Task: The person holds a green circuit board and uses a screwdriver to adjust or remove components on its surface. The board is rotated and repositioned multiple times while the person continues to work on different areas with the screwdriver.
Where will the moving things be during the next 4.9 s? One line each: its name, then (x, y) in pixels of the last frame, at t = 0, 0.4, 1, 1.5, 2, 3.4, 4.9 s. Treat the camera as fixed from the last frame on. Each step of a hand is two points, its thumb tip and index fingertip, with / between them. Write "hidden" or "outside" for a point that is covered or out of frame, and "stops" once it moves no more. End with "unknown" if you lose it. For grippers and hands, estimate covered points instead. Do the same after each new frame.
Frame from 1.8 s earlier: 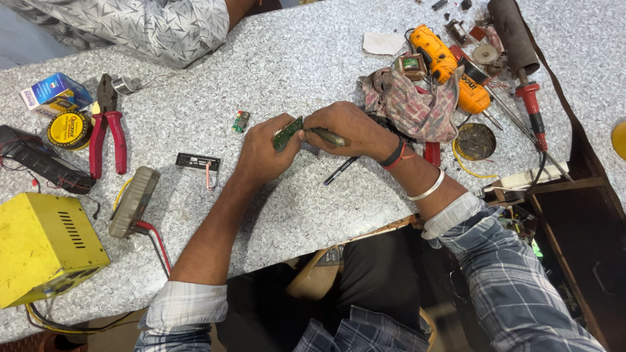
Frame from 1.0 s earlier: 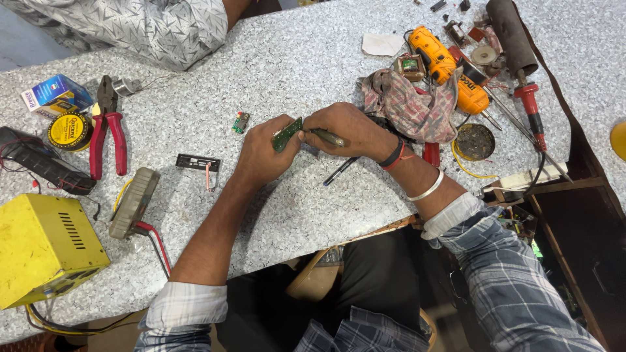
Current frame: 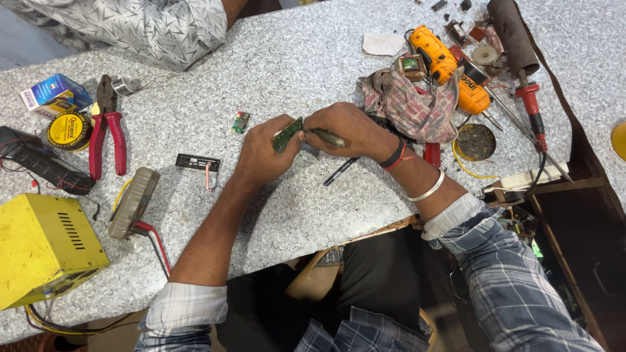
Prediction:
clear-handled screwdriver: (325, 136) (325, 136) (325, 136) (325, 136) (324, 135) (325, 135) (344, 103)
left hand: (302, 133)/(297, 129) (302, 134)/(297, 130) (301, 134)/(297, 129) (302, 134)/(296, 130) (301, 134)/(297, 130) (302, 133)/(296, 128) (276, 97)/(290, 114)
right hand: (303, 138)/(318, 138) (303, 139)/(318, 139) (302, 140)/(318, 138) (302, 139)/(318, 139) (302, 139)/(318, 139) (301, 139)/(317, 137) (320, 114)/(313, 112)

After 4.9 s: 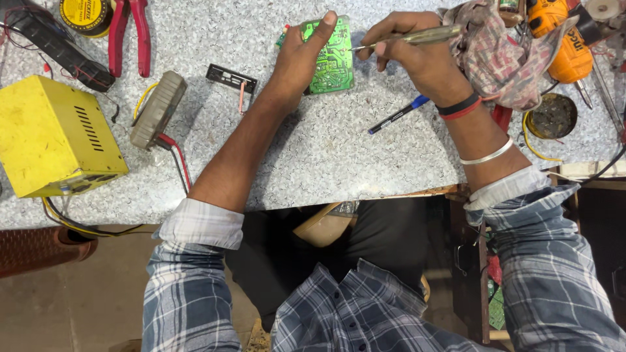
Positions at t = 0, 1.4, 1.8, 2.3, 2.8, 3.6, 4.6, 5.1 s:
green circuit board: (327, 56) (326, 59) (326, 59) (325, 60) (325, 61) (323, 64) (325, 68) (324, 69)
clear-handled screwdriver: (409, 39) (407, 45) (408, 45) (405, 46) (406, 47) (403, 48) (397, 51) (397, 54)
left hand: (329, 16)/(339, 42) (332, 19)/(337, 45) (333, 20)/(336, 52) (333, 20)/(336, 50) (334, 21)/(335, 52) (334, 25)/(330, 55) (336, 28)/(328, 53) (339, 31)/(330, 54)
right hand: (378, 47)/(368, 44) (371, 50)/(364, 52) (372, 48)/(363, 49) (370, 50)/(362, 52) (372, 50)/(363, 52) (371, 53)/(360, 55) (370, 57)/(357, 60) (367, 59)/(355, 63)

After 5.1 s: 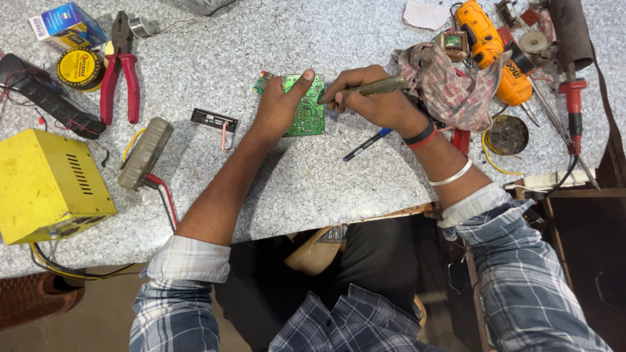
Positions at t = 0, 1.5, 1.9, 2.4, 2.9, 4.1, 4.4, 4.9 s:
green circuit board: (302, 106) (308, 107) (315, 85) (322, 99) (335, 78) (316, 83) (317, 82) (310, 82)
clear-handled screwdriver: (365, 89) (360, 98) (371, 72) (361, 88) (373, 67) (352, 75) stops
left hand: (312, 72)/(307, 92) (318, 78)/(321, 97) (319, 99)/(317, 70) (329, 93)/(328, 85) (349, 61)/(332, 65) (324, 66)/(323, 69) (326, 64)/(324, 68) (317, 68)/(315, 73)
right hand: (338, 95)/(328, 99) (336, 109)/(325, 109) (343, 66)/(336, 49) (332, 86)/(336, 80) (339, 60)/(338, 64) (327, 63)/(332, 64) (327, 60)/(333, 64) (323, 63)/(330, 66)

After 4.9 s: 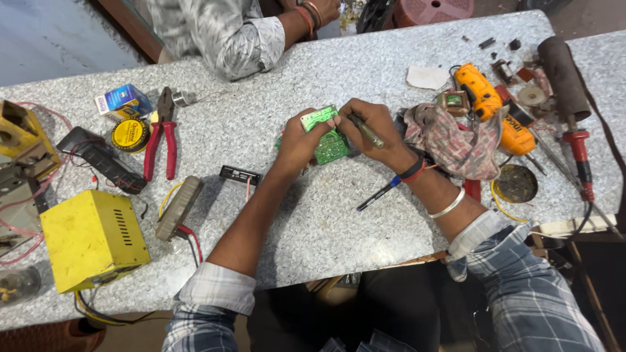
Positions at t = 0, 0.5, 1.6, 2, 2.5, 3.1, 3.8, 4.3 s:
clear-handled screwdriver: (363, 128) (357, 134) (366, 134) (368, 134) (367, 134) (369, 134) (369, 134) (380, 121)
left hand: (331, 123)/(329, 127) (317, 123)/(322, 122) (325, 125)/(320, 132) (327, 125)/(322, 131) (327, 125)/(324, 130) (328, 125)/(324, 130) (328, 126)/(325, 131) (319, 115)/(317, 107)
right hand: (336, 120)/(342, 121) (331, 133)/(332, 125) (335, 131)/(336, 128) (337, 131)/(338, 129) (338, 131)/(338, 129) (339, 131)/(340, 129) (340, 131)/(339, 129) (376, 95)/(329, 105)

